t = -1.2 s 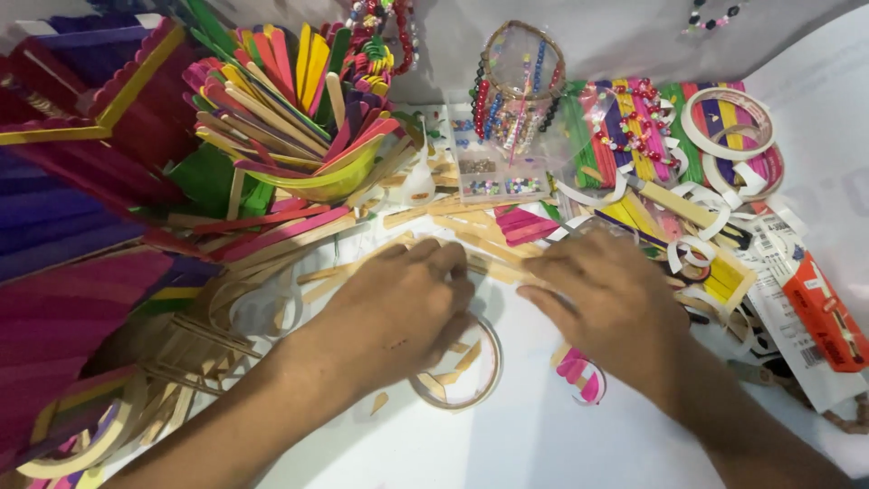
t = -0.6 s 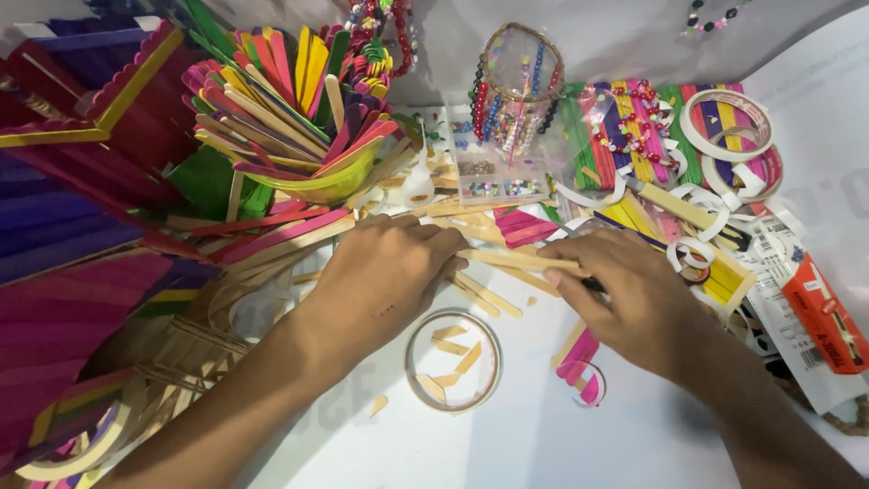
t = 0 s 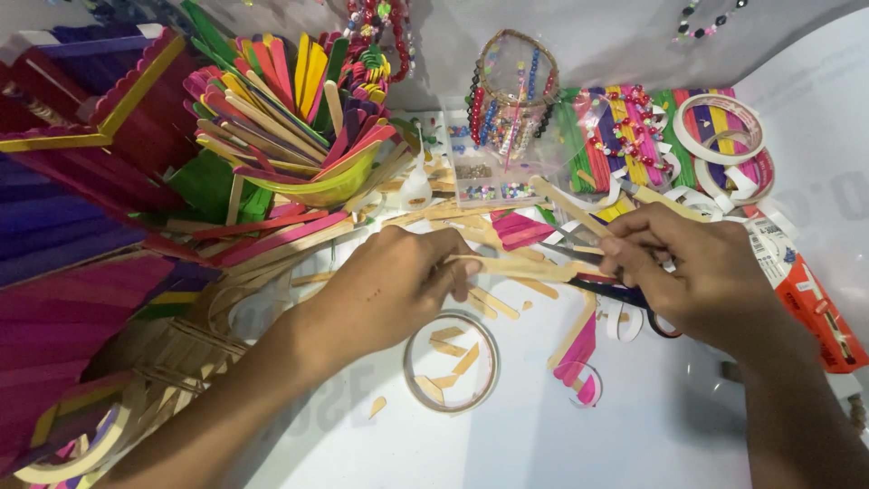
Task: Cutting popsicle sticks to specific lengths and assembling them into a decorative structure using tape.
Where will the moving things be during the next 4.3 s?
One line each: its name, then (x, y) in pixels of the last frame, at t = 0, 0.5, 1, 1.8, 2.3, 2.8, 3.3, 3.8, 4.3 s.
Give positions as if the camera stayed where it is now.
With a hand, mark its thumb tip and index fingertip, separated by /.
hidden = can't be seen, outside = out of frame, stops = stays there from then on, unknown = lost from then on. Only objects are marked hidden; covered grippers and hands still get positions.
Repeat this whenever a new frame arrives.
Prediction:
black-handled scissors: (614, 278) (614, 278) (618, 277) (625, 286) (727, 296) (585, 290) (536, 302) (537, 320) (531, 333)
plain wooden popsicle stick: (513, 268) (513, 274) (508, 252) (485, 251) (499, 257) (484, 235) (511, 266) (522, 282) (522, 293)
plain wooden popsicle stick: (576, 211) (553, 282) (690, 306) hidden hidden hidden hidden hidden hidden
left hand: (470, 263)/(464, 284) (520, 294)/(493, 232) (471, 280)/(487, 263) (466, 277)/(487, 250) (486, 264)/(497, 273) (472, 250)/(493, 225) (500, 281)/(512, 263) (511, 305)/(516, 288) (511, 323)/(518, 292)
right hand: (613, 248)/(613, 245) (576, 303)/(569, 294) (674, 313)/(653, 276) (683, 310)/(641, 264) (731, 280)/(682, 297) (579, 368)/(575, 265) (538, 394)/(528, 293) (536, 420)/(528, 329) (530, 441)/(527, 349)

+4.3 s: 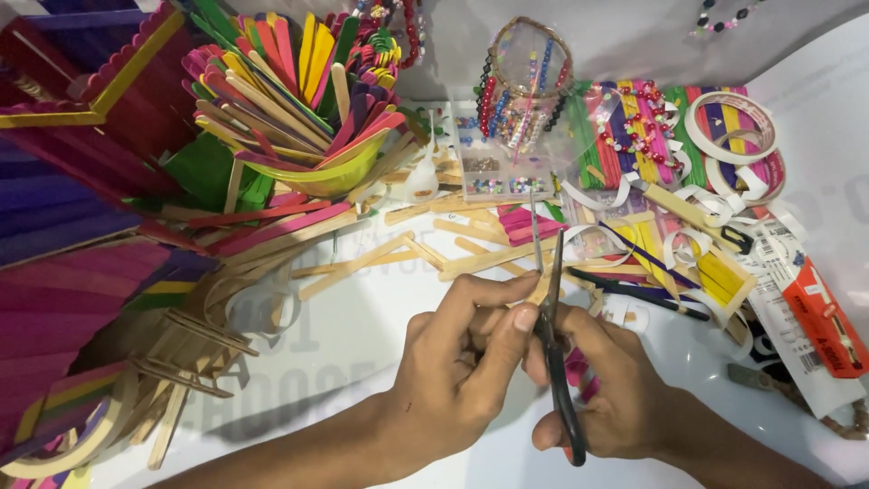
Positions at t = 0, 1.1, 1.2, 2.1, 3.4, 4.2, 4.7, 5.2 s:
black-handled scissors: (550, 333) (565, 317) (572, 318) (604, 254) stops
plain wooden popsicle stick: (538, 291) (551, 300) (550, 302) (461, 276) (542, 322) (531, 296) (546, 296) (554, 297)
left hand: (526, 322)/(532, 290) (536, 326)/(552, 293) (534, 325)/(549, 292) (457, 232)/(454, 208) (528, 302)/(523, 275) (524, 311)/(515, 292) (523, 308)/(518, 294) (518, 300)/(516, 284)
right hand: (541, 443)/(536, 348) (527, 414)/(548, 366) (541, 425)/(549, 347) (500, 354)/(494, 334) (554, 304)/(551, 301) (543, 306)/(548, 296) (532, 305)/(543, 293) (560, 312)/(581, 303)

